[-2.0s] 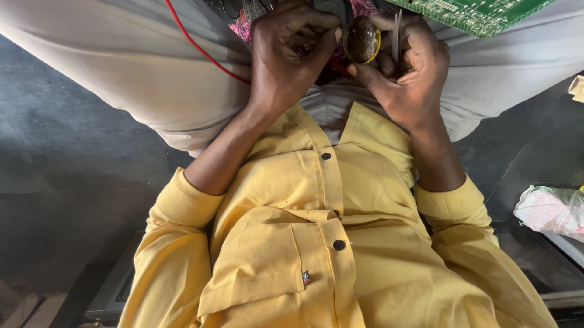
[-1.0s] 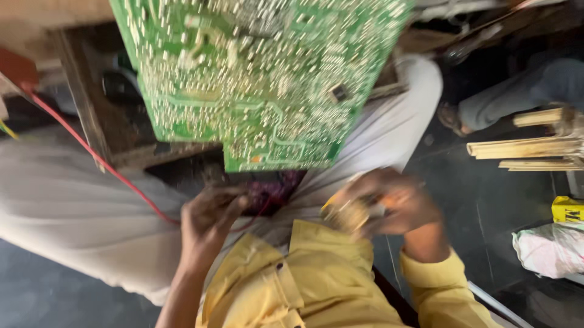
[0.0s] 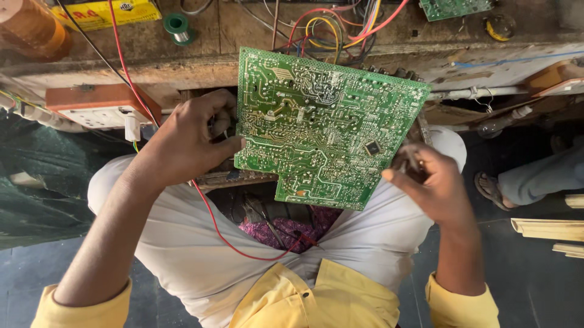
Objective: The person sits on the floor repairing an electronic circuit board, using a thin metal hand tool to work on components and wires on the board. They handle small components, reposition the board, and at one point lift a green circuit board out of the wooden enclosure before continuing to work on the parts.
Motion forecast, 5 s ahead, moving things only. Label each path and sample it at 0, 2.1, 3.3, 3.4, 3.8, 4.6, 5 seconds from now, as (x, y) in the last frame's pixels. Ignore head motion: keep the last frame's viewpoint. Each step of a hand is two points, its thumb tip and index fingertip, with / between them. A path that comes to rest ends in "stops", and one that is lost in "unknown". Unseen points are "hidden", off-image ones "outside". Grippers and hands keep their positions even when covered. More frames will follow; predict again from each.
metal tweezers: (411, 159) (439, 116) (359, 192) (363, 194) (355, 198) (355, 192) (348, 193)
large green and brown circuit board with wires: (327, 128) hidden (273, 157) stops
right hand: (386, 175)/(395, 166) (428, 103)/(421, 98) (361, 200)/(370, 185) (362, 201)/(368, 185) (351, 205)/(359, 187) (345, 197)/(357, 187) (339, 201)/(348, 187)

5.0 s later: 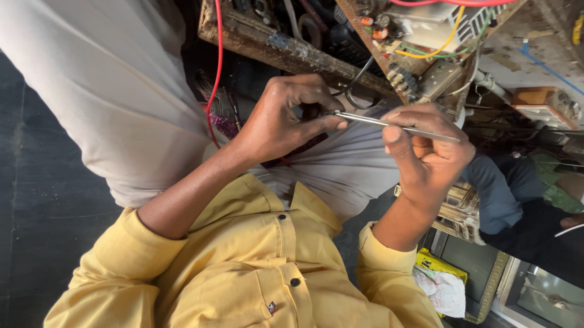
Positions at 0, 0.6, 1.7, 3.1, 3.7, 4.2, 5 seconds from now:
metal tweezers: (398, 127) (472, 87) (430, 61) (418, 66) stops
small multi-pin IC chip: (334, 113) (409, 35) (391, 15) stops
left hand: (344, 127)/(337, 113) (344, 124)/(347, 95) (340, 134)/(342, 109) (334, 130)/(338, 106) stops
right hand: (388, 131)/(395, 119) (456, 81)/(483, 79) (412, 54)/(433, 52) (401, 58)/(420, 57) stops

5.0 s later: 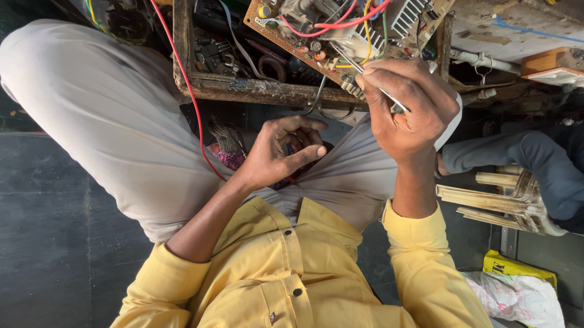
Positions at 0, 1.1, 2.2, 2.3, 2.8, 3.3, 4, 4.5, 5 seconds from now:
metal tweezers: (370, 78) (377, 76) (380, 75) (382, 74) (383, 70) (390, 59) (403, 45) (402, 36) (389, 38)
left hand: (322, 150)/(324, 129) (323, 145)/(324, 114) (330, 140)/(311, 61) (330, 140)/(311, 61) (332, 142)/(315, 64) (338, 141)/(316, 66) stops
right hand: (358, 75)/(369, 71) (364, 72)/(376, 70) (364, 69)/(376, 67) (364, 68)/(378, 65) (370, 66)/(378, 60) (374, 62)/(386, 54) (390, 57)/(396, 42) (391, 53)/(393, 36) (370, 48)/(381, 37)

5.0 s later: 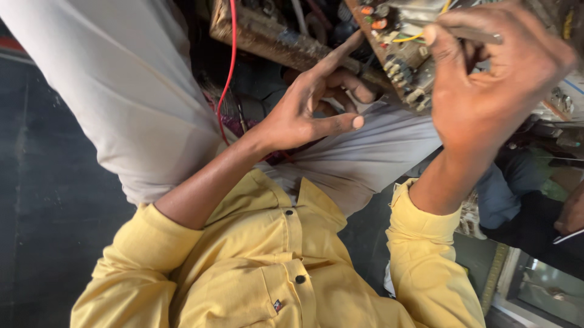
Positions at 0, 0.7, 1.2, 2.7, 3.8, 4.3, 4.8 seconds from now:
metal tweezers: (454, 30) (463, 54) (420, 83) (434, 84) (394, 86) (384, 82) (384, 85)
small multi-pin IC chip: hidden (404, 25) (357, 66) (354, 70) (354, 95) (355, 107) (353, 110)
left hand: (361, 125)/(354, 36) (350, 119)/(353, 43) (348, 89)/(354, 61) (349, 85)/(352, 70) (348, 105)/(353, 94) (349, 119)/(356, 110) (348, 121)/(354, 113)
right hand: (429, 35)/(445, 26) (440, 49)/(460, 44) (422, 86)/(434, 81) (444, 91)/(452, 83) (397, 96)/(401, 69) (372, 98)/(373, 88) (370, 102)/(373, 93)

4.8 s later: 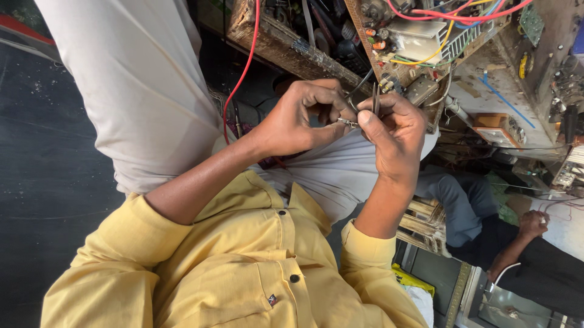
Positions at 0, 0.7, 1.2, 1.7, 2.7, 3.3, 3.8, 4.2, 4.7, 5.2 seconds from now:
metal tweezers: (376, 102) (378, 112) (378, 106) (358, 111) (359, 114) (358, 114) (358, 114) (358, 114) hidden hidden
small multi-pin IC chip: (348, 122) (346, 107) (341, 110) (342, 117) (350, 132) stops
left hand: (343, 131)/(349, 124) (343, 119)/(345, 111) (337, 117)/(339, 117) (339, 125)/(337, 127) (342, 129)/(346, 134) (343, 131)/(348, 137) (343, 129)/(347, 137) (344, 130)/(349, 138) stops
right hand: (363, 116)/(365, 109) (380, 121)/(379, 108) (376, 111)/(381, 95) (354, 115)/(363, 110) (347, 129)/(359, 120) (350, 133)/(359, 123) (349, 128)/(359, 123) stops

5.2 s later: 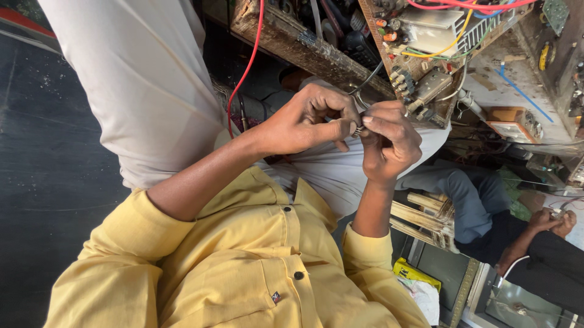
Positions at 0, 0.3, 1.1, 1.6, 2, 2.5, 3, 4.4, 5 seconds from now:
metal tweezers: hidden hidden hidden hidden hidden hidden (368, 110) (381, 118) (419, 154)
small multi-pin IC chip: (358, 130) (359, 130) (357, 130) (358, 129) (358, 129) (354, 126) (356, 121) (349, 103) (361, 103)
left hand: (353, 129)/(354, 135) (353, 129)/(355, 134) (352, 129)/(354, 134) (351, 127)/(354, 132) (352, 127)/(353, 134) (349, 126)/(351, 131) (349, 116)/(354, 125) (342, 106)/(351, 94) (356, 104)/(365, 88)
right hand: (357, 122)/(369, 120) (357, 118)/(369, 120) (355, 126)/(365, 121) (355, 122)/(365, 120) (354, 122)/(365, 122) (365, 125)/(375, 119) (362, 126)/(372, 116) (380, 131)/(390, 120) (402, 148)/(406, 131)

